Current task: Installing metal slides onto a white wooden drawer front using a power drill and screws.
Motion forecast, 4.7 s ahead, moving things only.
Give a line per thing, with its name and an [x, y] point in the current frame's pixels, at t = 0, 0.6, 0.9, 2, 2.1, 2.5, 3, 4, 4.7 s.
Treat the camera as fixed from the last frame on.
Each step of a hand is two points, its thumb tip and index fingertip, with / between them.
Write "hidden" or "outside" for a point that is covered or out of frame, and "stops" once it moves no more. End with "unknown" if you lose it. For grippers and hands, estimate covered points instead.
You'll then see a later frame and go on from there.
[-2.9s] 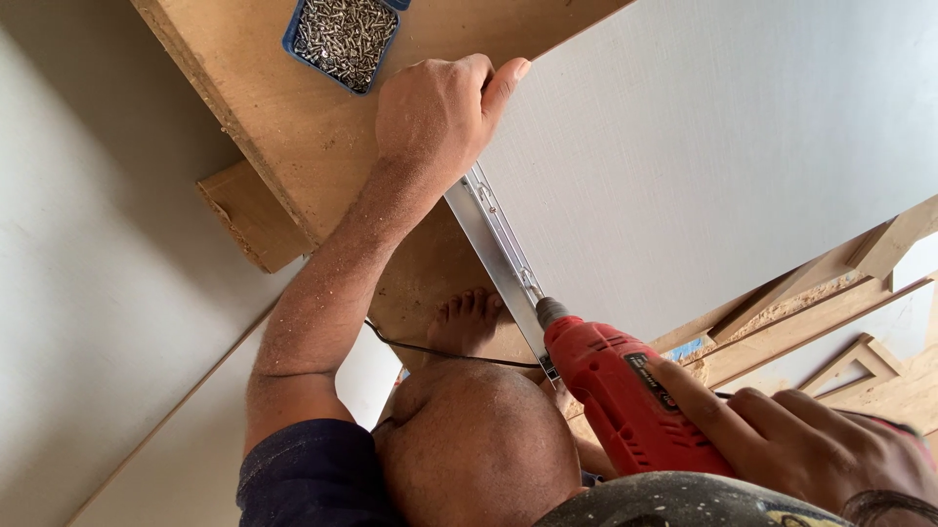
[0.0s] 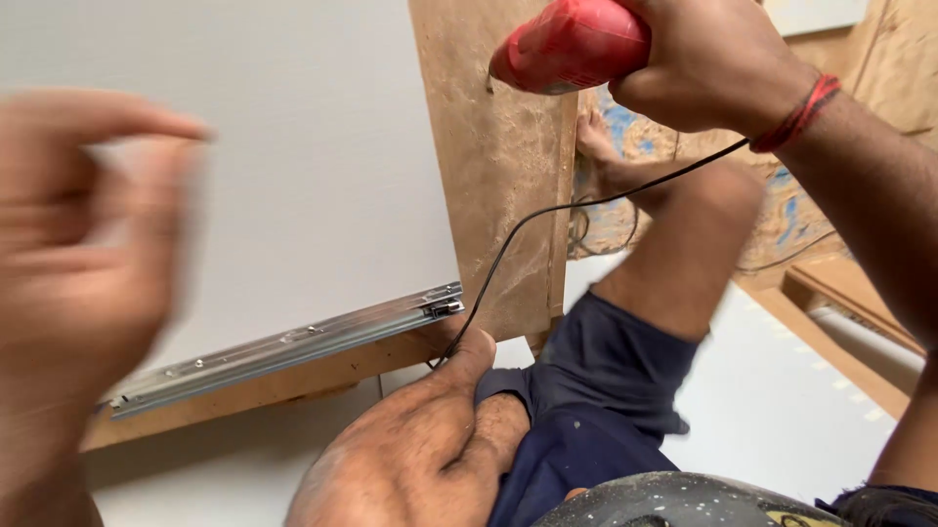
red power drill: [572, 47] outside outside [539, 18] [550, 21] [550, 21] [550, 21] [738, 136] outside
white wooden drawer panel with metal slides: [278, 176] [197, 57] [189, 36] [206, 58] [186, 64] [194, 100] [218, 119] [243, 27] [243, 27]
left hand: [263, 164]/[248, 132] [445, 253]/[441, 227] [455, 236]/[434, 215] [472, 258]/[459, 241] [464, 263]/[442, 256] [402, 212]/[382, 239] [422, 234]/[399, 258] [482, 434]/[458, 403] [516, 74]/[519, 66]
right hand: [616, 79]/[553, 28] [605, 44]/[580, 21] [591, 22]/[566, 8] [519, 105]/[517, 125] [524, 136]/[534, 148] [489, 225]/[482, 216] [526, 216]/[531, 219] [712, 201]/[681, 201] [873, 91]/[833, 55]

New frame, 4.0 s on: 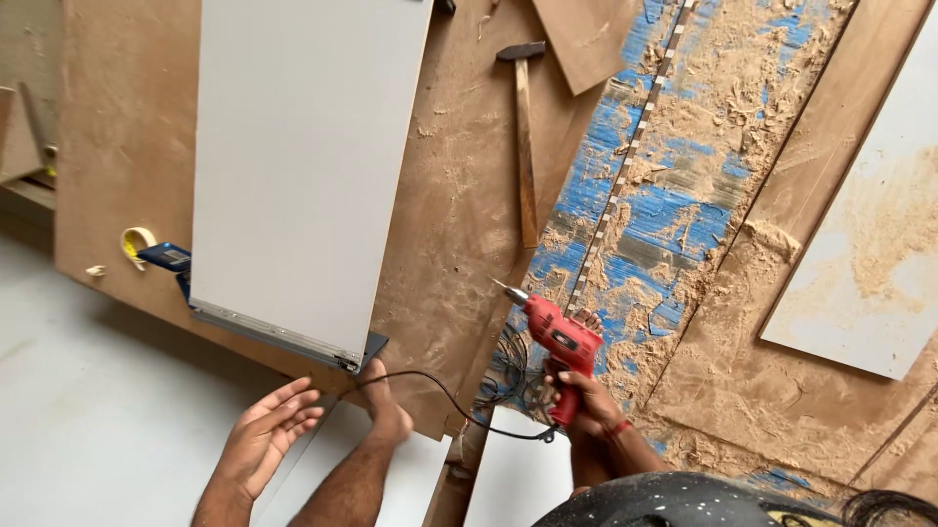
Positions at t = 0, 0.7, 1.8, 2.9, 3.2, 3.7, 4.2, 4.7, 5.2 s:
red power drill: [563, 343] [622, 316] [558, 213] [580, 224] [576, 226] [565, 225] [592, 194] [583, 171] [575, 167]
white wooden drawer panel with metal slides: [300, 168] [300, 168] [300, 168] [300, 168] [300, 168] [300, 168] [371, 208] [372, 213] [367, 218]
small metal screw: hidden hidden [463, 168] [470, 184] [464, 177] [453, 166] [544, 140] [533, 124] [518, 128]
left hand: [294, 400]/[307, 384] [437, 242]/[450, 236] [457, 165]/[468, 148] [449, 186]/[479, 175] [454, 205]/[481, 191] [446, 169]/[459, 134] [259, 32]/[245, 39] [253, 31]/[265, 46] [245, 42]/[256, 49]
right hand: [562, 376]/[554, 365] [621, 363]/[624, 328] [596, 284]/[592, 252] [622, 290]/[619, 257] [617, 290]/[609, 255] [604, 276]/[589, 275] [619, 251]/[599, 241] [606, 234]/[588, 229] [596, 234]/[581, 230]

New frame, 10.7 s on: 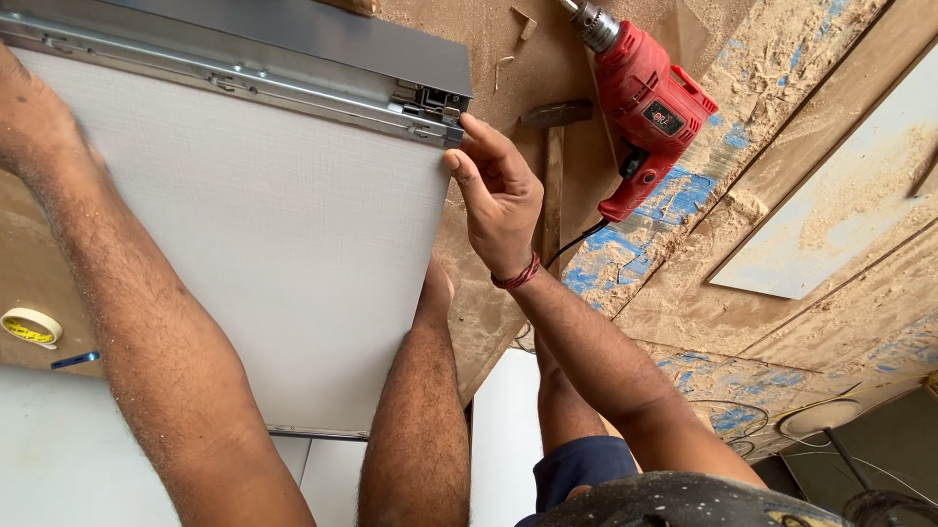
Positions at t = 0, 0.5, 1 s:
white wooden drawer panel with metal slides: [278, 242] [290, 237] [297, 241]

